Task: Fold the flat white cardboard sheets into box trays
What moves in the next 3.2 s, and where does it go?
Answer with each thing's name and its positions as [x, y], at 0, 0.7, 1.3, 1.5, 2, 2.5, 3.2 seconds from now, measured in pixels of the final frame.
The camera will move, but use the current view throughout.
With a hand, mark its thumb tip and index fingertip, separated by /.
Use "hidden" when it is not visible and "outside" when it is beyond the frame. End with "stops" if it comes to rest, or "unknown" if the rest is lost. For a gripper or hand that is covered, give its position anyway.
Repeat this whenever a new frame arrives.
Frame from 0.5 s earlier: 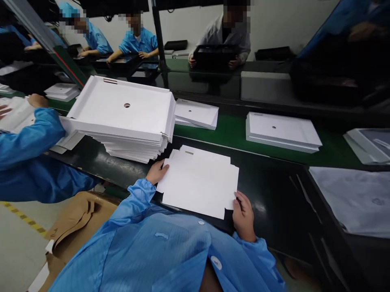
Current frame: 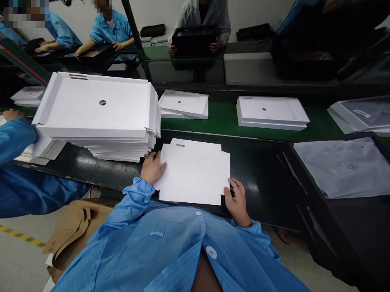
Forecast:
flat white cardboard sheet: [192, 171] [196, 178] [192, 172] [191, 173] [194, 180] [193, 180] [199, 189]
left hand: [164, 163]/[160, 152] [177, 167]/[172, 156] [176, 152]/[178, 146] [176, 156]/[177, 150] [179, 167]/[177, 163] [183, 172]/[182, 162] [186, 173]/[187, 167]
right hand: [225, 187]/[226, 179] [226, 193]/[228, 185] [209, 159]/[210, 147] [208, 161]/[209, 149] [208, 168]/[210, 165] [199, 173]/[201, 163] [198, 174]/[197, 168]

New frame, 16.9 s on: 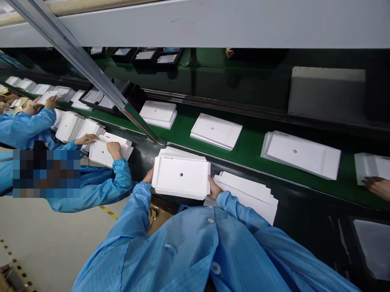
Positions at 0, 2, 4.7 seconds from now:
thick stack of folded white trays: [181, 174] [182, 190] outside
right hand: [206, 174]/[198, 176] [223, 180]/[206, 177] unknown

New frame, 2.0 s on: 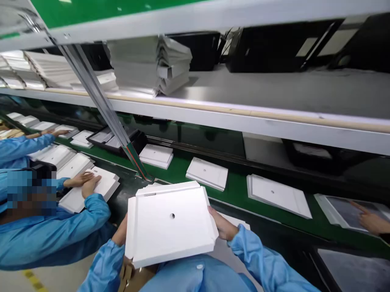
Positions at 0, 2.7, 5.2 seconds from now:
thick stack of folded white trays: [172, 219] [207, 83] hidden
thin stack of folded white trays: hidden [178, 236] [171, 210]
right hand: [206, 206]/[193, 208] [218, 132]/[239, 84] [185, 214]/[185, 215]

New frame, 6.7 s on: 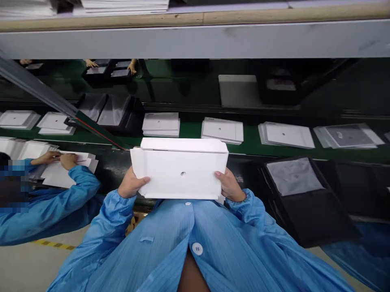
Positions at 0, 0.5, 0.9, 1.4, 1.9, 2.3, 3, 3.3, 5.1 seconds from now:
thin stack of folded white trays: [183, 171] [183, 171] [179, 176] [185, 173] [209, 139] [219, 125] outside outside outside
left hand: [149, 177]/[148, 162] [154, 174]/[148, 163] [144, 181]/[143, 167] [146, 176]/[143, 163] [143, 147]/[135, 126] [136, 142]/[130, 108] outside outside outside
right hand: [214, 171]/[209, 163] [213, 174]/[212, 164] [216, 186]/[208, 171] [223, 172]/[215, 161] [275, 132]/[276, 104] [295, 103]/[291, 80] outside outside outside

